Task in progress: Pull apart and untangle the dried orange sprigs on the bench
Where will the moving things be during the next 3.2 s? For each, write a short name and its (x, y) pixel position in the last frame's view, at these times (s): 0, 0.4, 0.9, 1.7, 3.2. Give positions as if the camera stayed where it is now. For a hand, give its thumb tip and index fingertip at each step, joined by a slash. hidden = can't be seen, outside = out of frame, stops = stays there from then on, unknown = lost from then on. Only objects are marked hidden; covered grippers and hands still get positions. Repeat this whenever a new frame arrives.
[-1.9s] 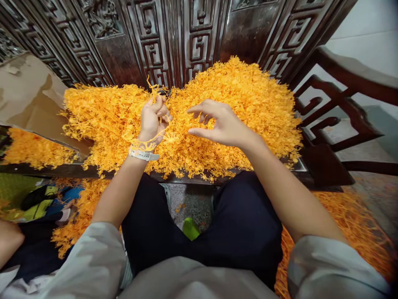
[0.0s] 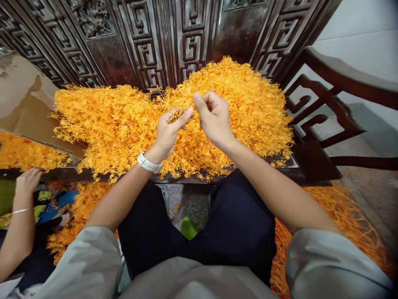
tangled dried orange sprig bunch: (178, 114) (178, 116) (158, 97) (186, 116) (168, 114)
left hand: (195, 109)/(190, 117) (180, 98)/(183, 115) (155, 89)/(162, 108) (202, 118)/(196, 121) (187, 113)/(180, 124)
right hand: (201, 94)/(190, 106) (186, 101)/(190, 118) (209, 72)/(210, 102) (201, 93)/(191, 108) (198, 102)/(195, 109)

